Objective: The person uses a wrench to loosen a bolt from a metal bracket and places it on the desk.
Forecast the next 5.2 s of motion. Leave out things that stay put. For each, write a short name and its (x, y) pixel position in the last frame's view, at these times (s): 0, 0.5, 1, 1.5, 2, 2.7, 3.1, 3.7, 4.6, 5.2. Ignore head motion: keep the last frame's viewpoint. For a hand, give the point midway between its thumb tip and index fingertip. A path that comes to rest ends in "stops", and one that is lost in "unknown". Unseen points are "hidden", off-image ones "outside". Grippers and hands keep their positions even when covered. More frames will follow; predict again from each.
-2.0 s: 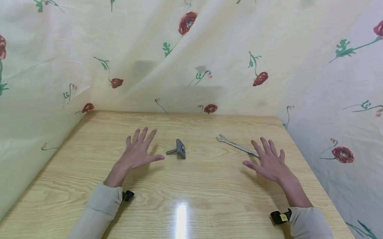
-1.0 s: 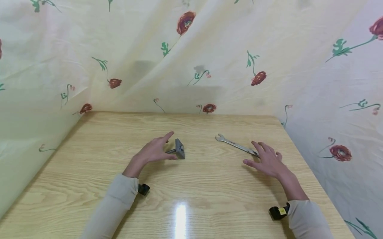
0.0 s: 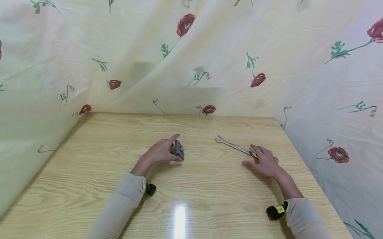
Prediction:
gray square metal bracket: (179, 150) (179, 150) (179, 150) (179, 150) (179, 150) (179, 150) (179, 150) (180, 149) (182, 140) (185, 139)
silver combination wrench: (241, 149) (241, 149) (241, 149) (241, 149) (241, 148) (240, 149) (240, 150) (240, 150) (229, 142) (223, 145)
silver hex bolt: (181, 149) (181, 149) (181, 149) (181, 149) (181, 149) (182, 148) (182, 148) (182, 148) (184, 138) (187, 137)
left hand: (187, 147) (188, 147) (188, 147) (188, 148) (188, 148) (188, 149) (188, 150) (188, 149) (190, 140) (193, 139)
right hand: (254, 153) (254, 152) (253, 153) (254, 153) (254, 152) (255, 153) (255, 153) (256, 153) (245, 146) (239, 148)

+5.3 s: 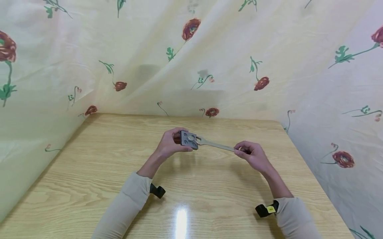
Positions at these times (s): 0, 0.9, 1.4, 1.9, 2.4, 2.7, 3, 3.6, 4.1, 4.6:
gray square metal bracket: (189, 140) (190, 140) (191, 143) (193, 146) (195, 149) stops
silver combination wrench: (225, 147) (220, 148) (221, 149) (220, 150) (221, 149) (221, 146) (219, 143) (215, 139) (215, 136) (218, 136)
silver hex bolt: (191, 138) (191, 139) (193, 141) (195, 144) (198, 147) stops
left hand: (196, 140) (197, 140) (199, 144) (200, 146) (203, 149) stops
right hand: (241, 151) (237, 152) (239, 152) (237, 153) (237, 149) (235, 145) (234, 142) (229, 135) (229, 131) (233, 132)

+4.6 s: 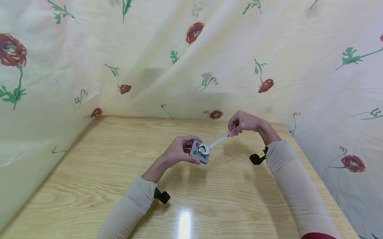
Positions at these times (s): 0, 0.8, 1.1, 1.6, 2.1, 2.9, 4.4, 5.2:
silver combination wrench: (221, 139) (231, 144) (230, 147) (227, 151) (227, 153) (224, 154) (222, 145) (221, 141)
right hand: (237, 134) (248, 145) (246, 149) (245, 154) (245, 158) (242, 160) (238, 145) (236, 138)

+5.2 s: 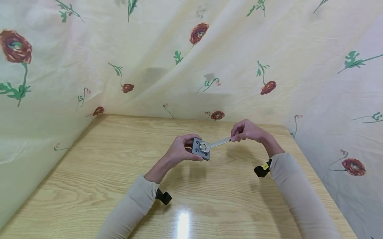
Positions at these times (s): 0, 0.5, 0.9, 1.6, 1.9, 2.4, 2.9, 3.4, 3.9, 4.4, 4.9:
silver combination wrench: (223, 141) (223, 142) (228, 140) (238, 143) (241, 146) (245, 152) (248, 156) stops
right hand: (238, 139) (239, 139) (244, 138) (253, 145) (256, 149) (258, 154) (260, 157) stops

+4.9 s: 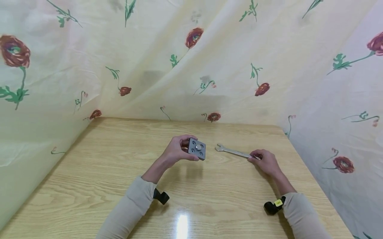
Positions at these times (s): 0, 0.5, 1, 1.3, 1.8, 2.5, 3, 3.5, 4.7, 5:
right hand: (256, 157) (256, 158) (256, 148) (240, 141) (218, 144) (206, 153) (207, 153) (206, 151) stops

